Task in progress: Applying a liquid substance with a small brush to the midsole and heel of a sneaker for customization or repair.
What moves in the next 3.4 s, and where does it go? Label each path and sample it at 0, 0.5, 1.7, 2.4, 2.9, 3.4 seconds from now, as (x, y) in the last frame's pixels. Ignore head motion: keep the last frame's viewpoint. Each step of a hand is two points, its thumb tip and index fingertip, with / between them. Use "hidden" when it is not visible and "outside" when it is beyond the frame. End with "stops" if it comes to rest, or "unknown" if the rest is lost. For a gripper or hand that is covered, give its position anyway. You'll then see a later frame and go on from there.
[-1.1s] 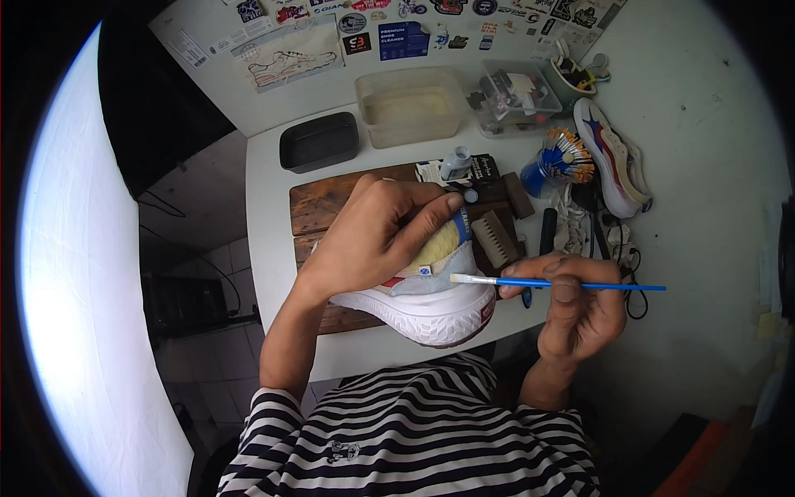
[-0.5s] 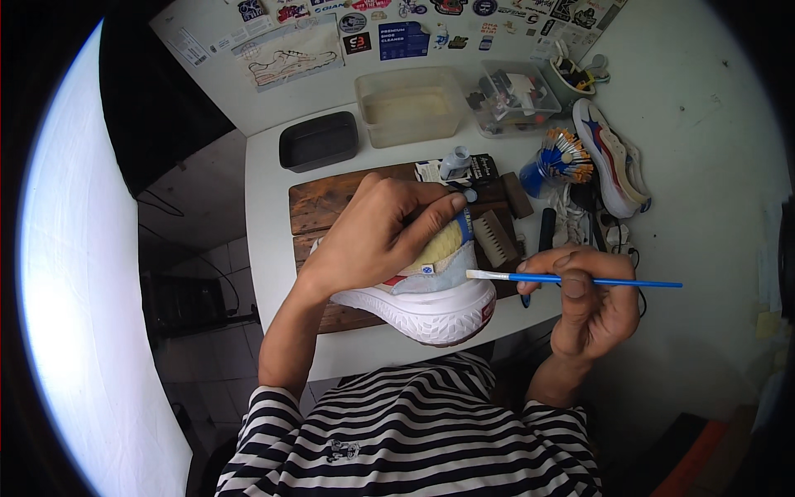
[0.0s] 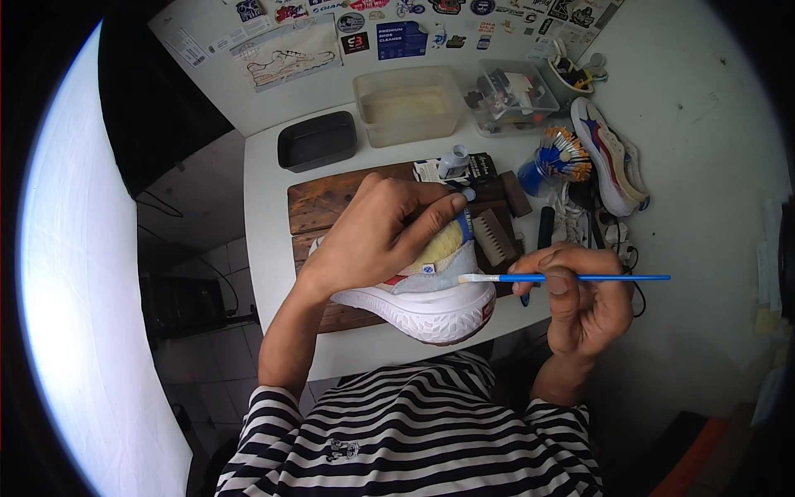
white sneaker with grey and yellow heel: (417, 283) (417, 282) (411, 284) (397, 270) (374, 244) (377, 246)
small blue paintbrush: (564, 278) (565, 274) (559, 266) (587, 176) (475, 126) (497, 124)
left hand: (459, 204)/(445, 216) (459, 206)/(444, 218) (452, 203)/(429, 226) (416, 191)/(406, 209) (390, 224)/(383, 233) (400, 231)/(391, 246)
right hand: (545, 273)/(550, 264) (547, 271)/(548, 261) (575, 256)/(565, 247) (588, 172)/(579, 164) (468, 129)/(473, 132) (488, 122)/(494, 125)

